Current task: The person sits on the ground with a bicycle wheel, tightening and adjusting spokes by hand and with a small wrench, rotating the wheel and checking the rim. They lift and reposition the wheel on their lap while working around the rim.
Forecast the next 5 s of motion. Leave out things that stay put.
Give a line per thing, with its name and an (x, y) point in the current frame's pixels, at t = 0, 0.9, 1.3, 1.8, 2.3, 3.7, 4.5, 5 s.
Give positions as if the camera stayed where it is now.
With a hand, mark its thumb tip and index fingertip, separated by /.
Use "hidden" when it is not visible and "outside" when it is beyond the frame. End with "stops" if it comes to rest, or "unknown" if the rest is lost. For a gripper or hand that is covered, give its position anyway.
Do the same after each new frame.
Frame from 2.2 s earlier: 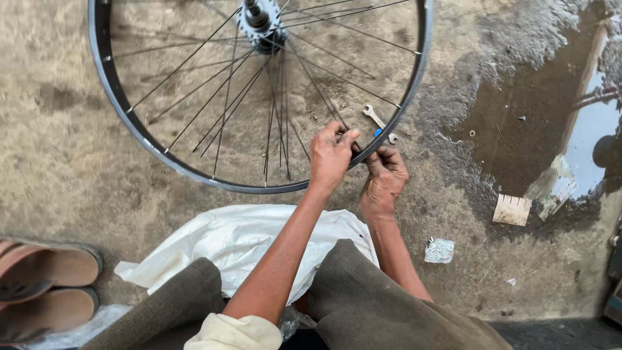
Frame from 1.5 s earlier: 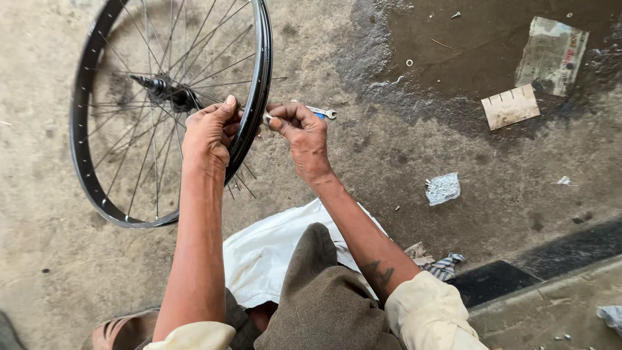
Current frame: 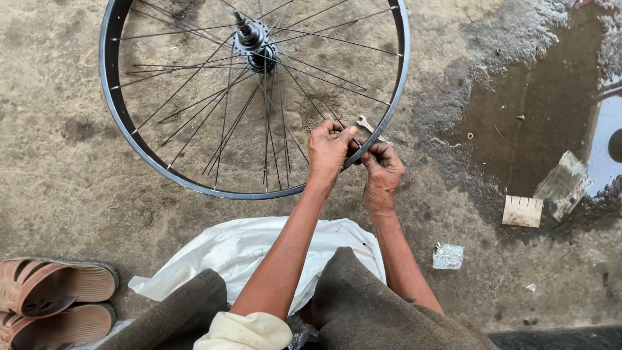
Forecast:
left hand: (355, 130)/(349, 133) (365, 138)/(357, 136) (366, 138)/(365, 136) (362, 138)/(362, 136) (365, 132)/(359, 135) (361, 136)/(357, 139) (366, 128)/(358, 136) (369, 123)/(359, 138)
right hand: (362, 149)/(365, 149) (364, 150)/(367, 148) (365, 149)/(371, 146) (365, 145)/(366, 146) (366, 147)/(369, 146) (361, 150)/(368, 144) (427, 112)/(426, 106) (390, 56)/(413, 43)

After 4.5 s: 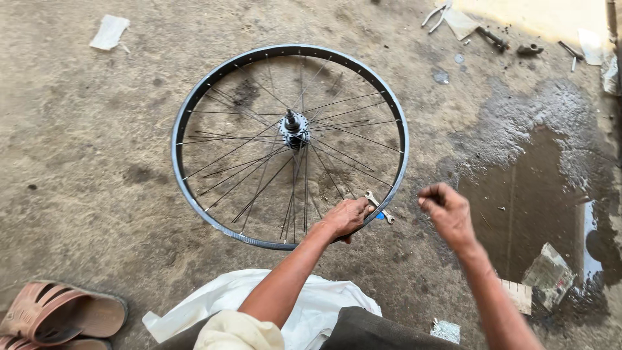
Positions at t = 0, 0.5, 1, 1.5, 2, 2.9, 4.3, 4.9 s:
black spoked bicycle wheel: (294, 136) (295, 135) (299, 136) (307, 136) (306, 132) (306, 125) (304, 121) (324, 112)
left hand: (373, 207)/(365, 213) (375, 203)/(365, 215) (342, 193)/(338, 194) (191, 138)/(188, 159) (173, 126)/(181, 148) (287, 248)/(288, 216) (281, 232)/(263, 219) (469, 239)/(506, 215)
right hand: (423, 200)/(422, 195) (393, 154)/(411, 146) (402, 164)/(413, 161) (401, 193)/(407, 191) (411, 190)/(411, 193) (408, 180)/(401, 186) (310, 152)/(292, 124) (294, 130)/(296, 105)

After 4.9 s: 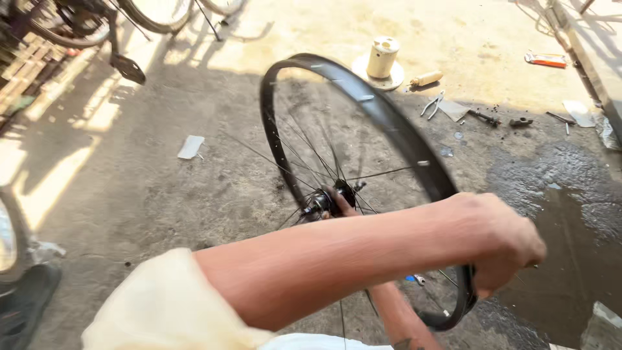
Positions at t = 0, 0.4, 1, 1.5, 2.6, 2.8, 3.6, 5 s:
black spoked bicycle wheel: (350, 194) (337, 229) (332, 216) (335, 224) (332, 215) stops
left hand: (471, 283)/(501, 263) (356, 74)/(354, 69) (263, 177)/(261, 173) (328, 224)/(318, 219) (318, 231)/(317, 231) (323, 224)/(321, 226) (318, 224)/(321, 227) (314, 207)/(311, 205)
right hand: (329, 208)/(329, 190) (347, 220)/(327, 214) (340, 214)/(320, 216) (348, 215)/(332, 219) (333, 260)/(335, 252) (317, 277)/(317, 270) (335, 287)/(333, 286) (342, 247)/(343, 239)

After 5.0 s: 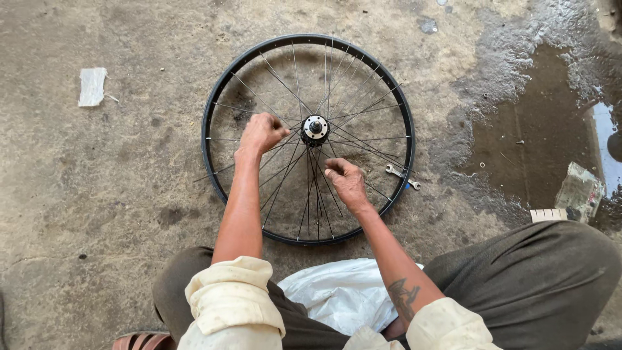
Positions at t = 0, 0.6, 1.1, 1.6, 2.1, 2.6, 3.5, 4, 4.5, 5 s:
left hand: (286, 131)/(281, 129) (301, 131)/(295, 121) (307, 146)/(301, 146) (321, 153)/(313, 143) (332, 145)/(330, 142) (318, 138)/(326, 136) (336, 154)/(327, 163) (300, 187)/(289, 182) outside outside
right hand: (329, 169)/(327, 160) (352, 110)/(345, 89) (340, 112)/(337, 114) (321, 105)/(321, 95) (333, 108)/(331, 94) (361, 159)/(361, 153) (362, 179)/(360, 169) (431, 191)/(420, 179) outside outside

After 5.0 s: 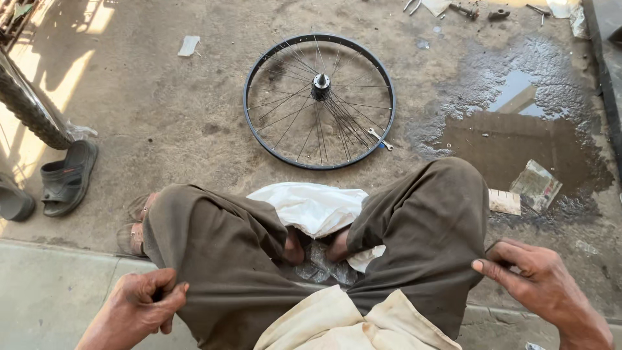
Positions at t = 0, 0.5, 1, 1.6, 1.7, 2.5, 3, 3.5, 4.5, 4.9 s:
white plastic sack: (311, 207) (311, 207) (311, 207) (307, 216) (313, 212) (312, 194) stops
left hand: (189, 287)/(161, 308) (283, 77)/(271, 90) (297, 146)/(291, 146) (265, 259)/(271, 257) (269, 242)/(272, 245) (331, 111)/(324, 114) (326, 118)/(325, 121) (327, 117)/(327, 120) (333, 114)/(334, 116) (334, 111)/(333, 113)
right hand: (481, 267)/(494, 268) (423, 90)/(423, 94) (390, 144)/(396, 142) (370, 241)/(357, 239) (382, 237)/(370, 235) (333, 148)/(332, 144) (352, 136)/(351, 133) (343, 146)/(343, 142) (360, 155)/(359, 150) (368, 147)/(364, 148)

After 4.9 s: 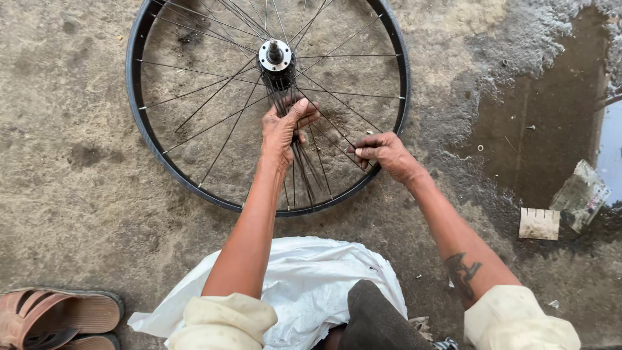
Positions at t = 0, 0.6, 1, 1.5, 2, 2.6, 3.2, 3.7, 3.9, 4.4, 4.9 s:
left hand: (304, 101)/(303, 99) (291, 115)/(294, 120) (290, 123)/(288, 123) (299, 127)/(299, 130) (293, 115)/(296, 118) (295, 121)/(296, 122) (288, 117)/(283, 115) (281, 114)/(297, 117) (287, 117)/(295, 116) (287, 115)/(288, 116) (296, 119)/(289, 125)
right hand: (359, 151)/(353, 149) (327, 197)/(328, 184) (349, 175)/(351, 169) (311, 102)/(308, 88) (312, 105)/(310, 104) (322, 117)/(316, 107) (306, 100)/(305, 87) (297, 97)/(297, 85) (288, 95)/(290, 78) (290, 101)/(291, 80) (285, 106)/(285, 86)

